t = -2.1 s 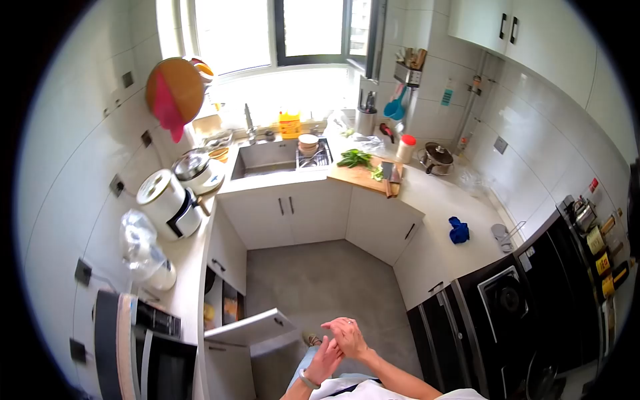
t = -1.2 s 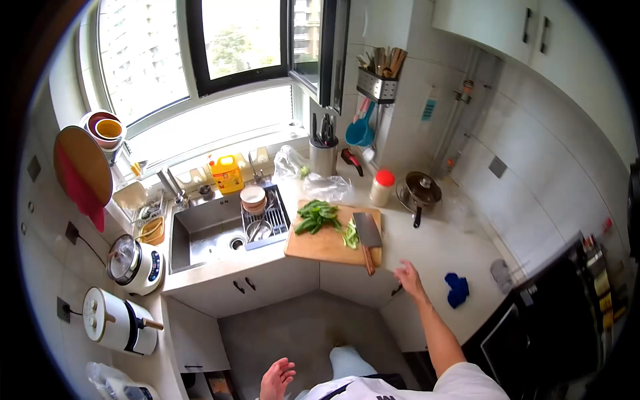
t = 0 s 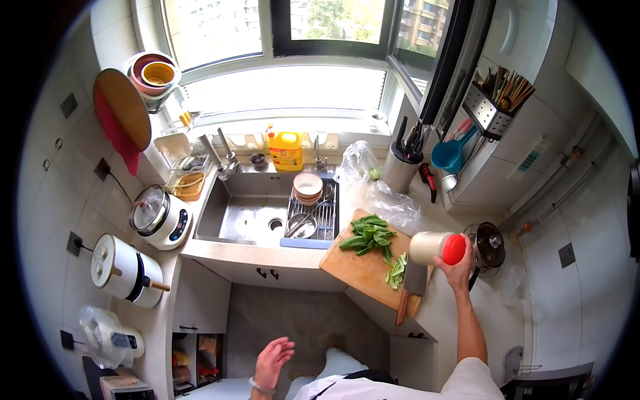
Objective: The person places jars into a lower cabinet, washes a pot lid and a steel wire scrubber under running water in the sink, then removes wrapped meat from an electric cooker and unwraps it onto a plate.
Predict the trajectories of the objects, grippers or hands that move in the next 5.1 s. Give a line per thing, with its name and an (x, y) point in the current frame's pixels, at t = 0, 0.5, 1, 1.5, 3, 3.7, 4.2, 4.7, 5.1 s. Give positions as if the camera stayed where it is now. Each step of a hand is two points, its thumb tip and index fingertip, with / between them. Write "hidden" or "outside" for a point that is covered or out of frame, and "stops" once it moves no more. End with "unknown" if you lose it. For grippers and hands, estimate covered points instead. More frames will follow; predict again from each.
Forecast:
red-lidded jar with white contents: (436, 249) (236, 392) outside (200, 377) (200, 363) (178, 364) (177, 367) (177, 367) hidden
red-lidded jar with yellow contents: (179, 358) (179, 358) hidden hidden (225, 376) (233, 372) (198, 365) (178, 362) (180, 362)
left hand: (277, 346)/(285, 339) (234, 388)/(227, 360) outside/(188, 396) (216, 387)/(217, 374) (231, 368)/(224, 383) (241, 366)/(230, 377) (205, 357)/(199, 372) (186, 358)/(184, 363) (202, 355)/(198, 361)
right hand: (437, 259)/(463, 234) outside/(256, 360) outside/(175, 383) (224, 386)/(210, 359) (202, 361)/(191, 344) (187, 359)/(184, 358) (228, 350)/(226, 348) (238, 355)/(235, 353) (242, 357)/(241, 355)

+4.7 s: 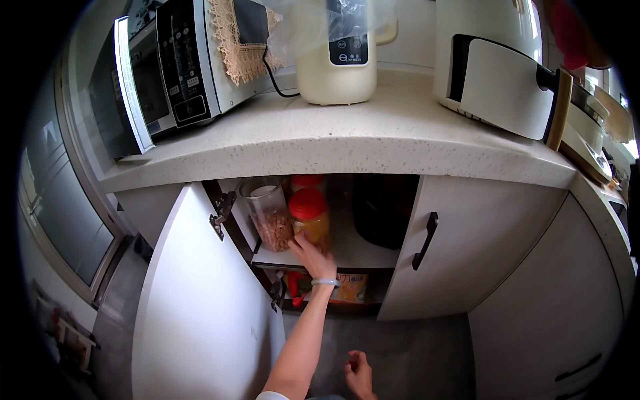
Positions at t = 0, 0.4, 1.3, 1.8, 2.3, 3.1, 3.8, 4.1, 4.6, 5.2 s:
white cabinet door: (200, 305) (200, 305) (200, 305) (405, 327) hidden hidden hidden hidden hidden hidden
left hand: (321, 240)/(307, 234) (345, 284)/(326, 271) unknown
right hand: (349, 361)/(352, 353) (349, 373)/(352, 368) unknown

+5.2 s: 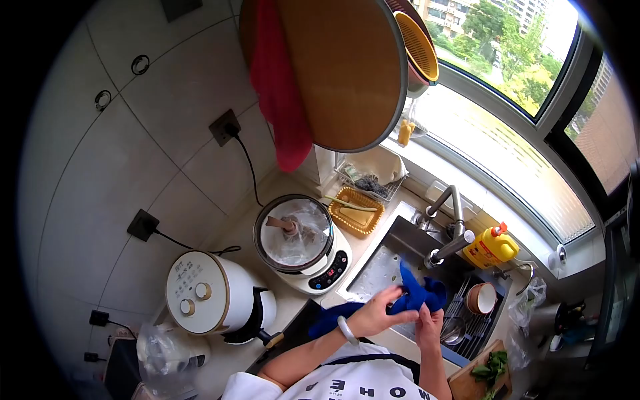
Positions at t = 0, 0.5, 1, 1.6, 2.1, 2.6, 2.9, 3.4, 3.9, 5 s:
blue cloth: (412, 296) (431, 293) (411, 283) (382, 262) (233, 144) (275, 171) (385, 299) (416, 322) (441, 324) (439, 331)
glass pot lid: (294, 232) (294, 232) (294, 232) (294, 232) (294, 232) (294, 232) (294, 232) (295, 232) (399, 243) (406, 260)
left hand: (416, 316)/(414, 289) (398, 309)/(395, 302) (377, 286)/(377, 275) (362, 249)/(370, 215) (222, 130)/(222, 125) (263, 167)/(267, 156) (342, 289)/(350, 272) (287, 226)/(285, 225) (381, 255)/(380, 240) (399, 271)/(397, 262)
right hand: (418, 303)/(415, 297) (432, 288)/(427, 290) (444, 273)/(444, 281) (403, 251)/(391, 232) (409, 270)/(402, 266) (409, 294)/(399, 290) (408, 288)/(392, 281) (438, 317)/(427, 309) (462, 321)/(450, 312) (460, 328)/(450, 319)

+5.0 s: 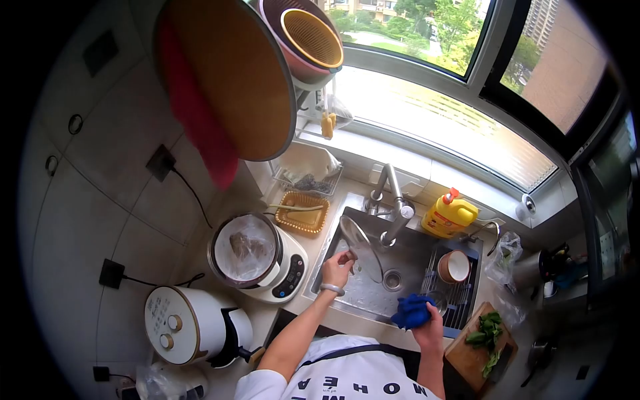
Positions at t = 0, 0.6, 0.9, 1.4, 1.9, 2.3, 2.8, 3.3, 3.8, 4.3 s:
blue cloth: (412, 311) (441, 332) stops
glass pot lid: (360, 249) (367, 261) (371, 262) (372, 258) (373, 257) (374, 261) (384, 267) (375, 269) (368, 271) (379, 261)
left hand: (354, 262)/(350, 253) (364, 270)/(363, 267) (371, 269)/(370, 267) (373, 264)/(372, 264) (372, 265)/(371, 263) (368, 268)/(368, 266) (374, 265)/(377, 264) (362, 267)/(371, 262) (364, 267)/(365, 266) (356, 253)/(363, 257)
right hand: (430, 304)/(418, 297) (459, 330)/(458, 325) (449, 334)/(459, 332) (442, 272)/(445, 264) (388, 223)/(383, 219) (418, 255)/(414, 252) (410, 274)/(405, 271) (402, 275)/(397, 272) (400, 278)/(397, 277) (391, 286)/(394, 278)

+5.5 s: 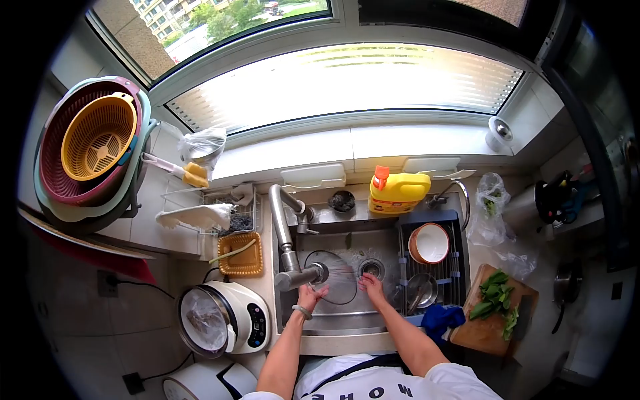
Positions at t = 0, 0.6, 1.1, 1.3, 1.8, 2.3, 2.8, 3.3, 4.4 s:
glass pot lid: (330, 277) (344, 282) (358, 276) (358, 279) (361, 288) (357, 285) (344, 290) (340, 294) (344, 272)
left hand: (319, 294)/(306, 272) (311, 297)/(316, 287) (323, 223)/(328, 226) (366, 191)/(372, 200) (381, 172)/(383, 194) (375, 179)/(377, 198) (338, 298)/(341, 282) (320, 278)/(312, 271) (345, 304)/(343, 287)
right hand: (361, 280)/(360, 275) (354, 294)/(352, 289) (368, 296)/(360, 293) (369, 298)/(360, 296) (376, 307)/(367, 304) (373, 303)/(366, 300) (358, 288)/(358, 279) (353, 295)/(352, 284) (375, 274)/(370, 270)

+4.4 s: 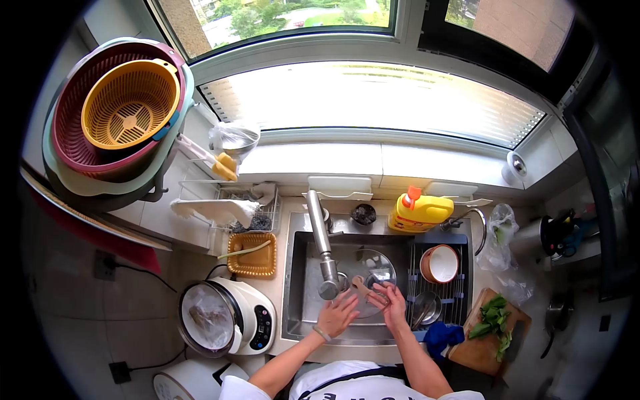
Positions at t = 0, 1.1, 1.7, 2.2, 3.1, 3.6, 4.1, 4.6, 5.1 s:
glass pot lid: (360, 283) (357, 294) (359, 300) (361, 302) (368, 287) (377, 292) (375, 301) (381, 304) (376, 307)
left hand: (359, 315)/(358, 298) (338, 283)/(335, 276) (370, 298)/(375, 283) (365, 290)/(373, 273) (390, 312)/(397, 293) (365, 295)/(377, 279) (363, 290)/(379, 276) (371, 285)/(380, 267) (363, 276)/(364, 279)
right hand: (390, 288)/(385, 284) (375, 298)/(373, 289) (371, 313)/(371, 295) (382, 313)/(380, 295) (405, 293)/(395, 286) (419, 288)/(407, 289) (410, 288)/(401, 293) (406, 289)/(398, 294) (410, 294)/(401, 299)

